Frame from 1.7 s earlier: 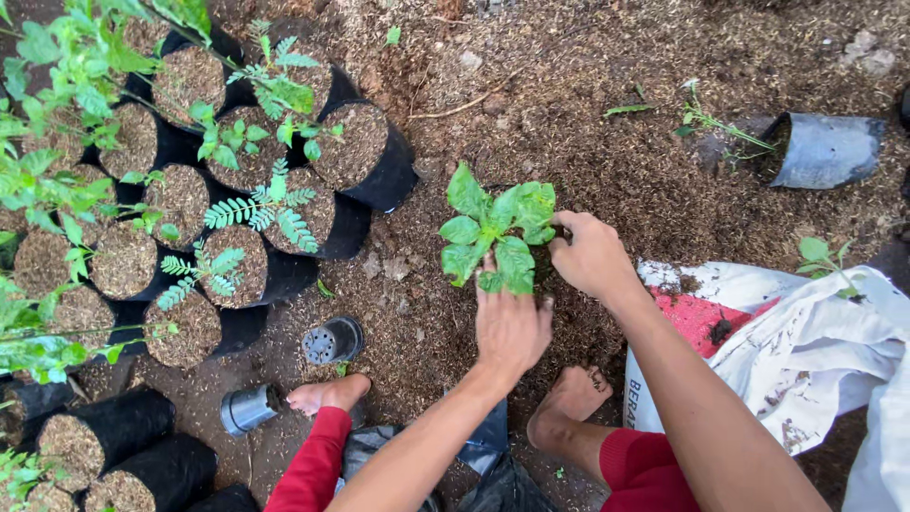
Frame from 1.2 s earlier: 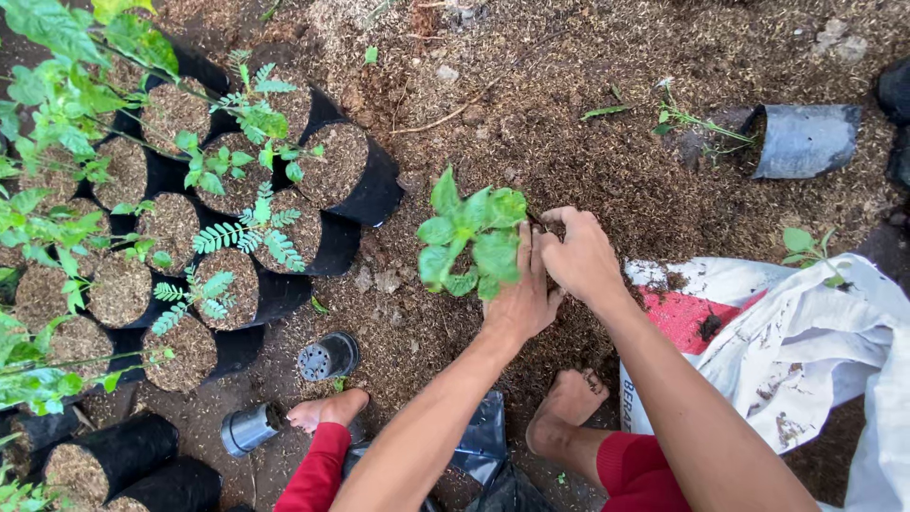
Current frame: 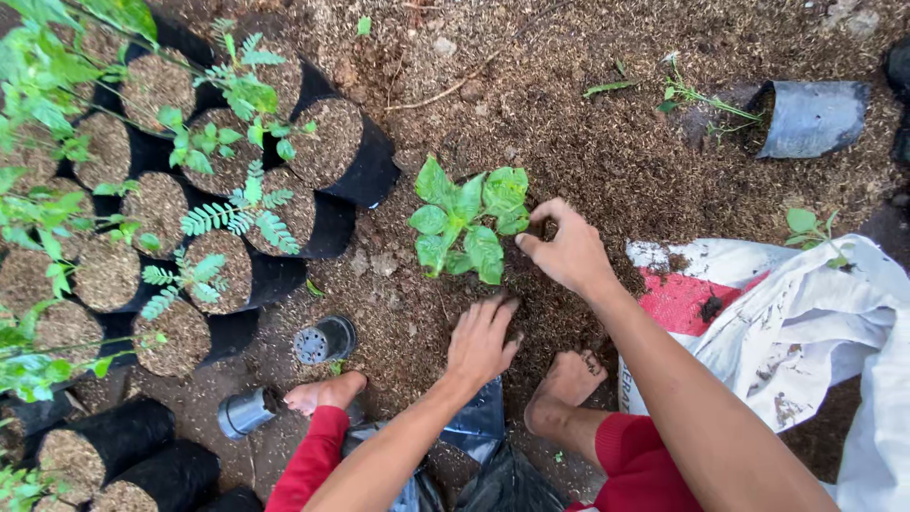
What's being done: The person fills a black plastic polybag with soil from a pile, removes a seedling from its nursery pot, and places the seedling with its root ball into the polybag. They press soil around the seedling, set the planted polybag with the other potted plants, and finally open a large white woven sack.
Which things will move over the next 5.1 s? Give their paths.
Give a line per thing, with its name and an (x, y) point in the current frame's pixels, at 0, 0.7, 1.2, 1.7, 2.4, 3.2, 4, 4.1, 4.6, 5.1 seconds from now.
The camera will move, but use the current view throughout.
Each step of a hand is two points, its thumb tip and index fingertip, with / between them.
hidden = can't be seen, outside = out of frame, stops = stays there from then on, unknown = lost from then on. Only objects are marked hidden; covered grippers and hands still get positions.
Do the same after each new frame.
left hand: (518, 339)/(512, 302) (525, 280)/(508, 259) (559, 280)/(550, 245) outside (414, 356)/(416, 336) (502, 266)/(508, 248) (509, 300)/(505, 260) (489, 307)/(484, 281) (472, 224)/(482, 194) (435, 216)/(449, 211)
right hand: (525, 246)/(540, 224) (539, 234)/(547, 217) (556, 183)/(553, 179) (543, 198)/(553, 199) (538, 216)/(549, 197) (533, 216)/(528, 206) (514, 229)/(532, 205) (507, 236)/(532, 207) (517, 234)/(537, 202) (532, 206)/(495, 206)

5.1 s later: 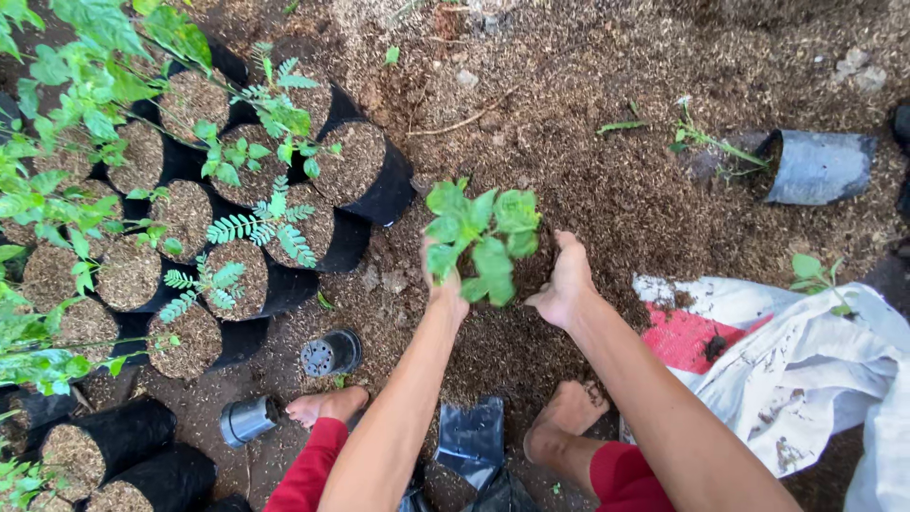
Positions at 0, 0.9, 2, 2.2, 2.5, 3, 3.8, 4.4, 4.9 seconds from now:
large white woven sack: (782, 373) (782, 373) (782, 373) (782, 373) (782, 373) (792, 444) (767, 467) (772, 484) outside
left hand: (453, 237)/(466, 233) (513, 371)/(511, 344) (503, 269)/(500, 241) (489, 286)/(486, 276) (456, 316)/(444, 304) (466, 400)/(453, 382) (790, 488)/(764, 364) (786, 412)/(766, 411) outside
right hand: (549, 232)/(513, 230) (597, 213)/(611, 201) outside outside outside outside outside outside outside

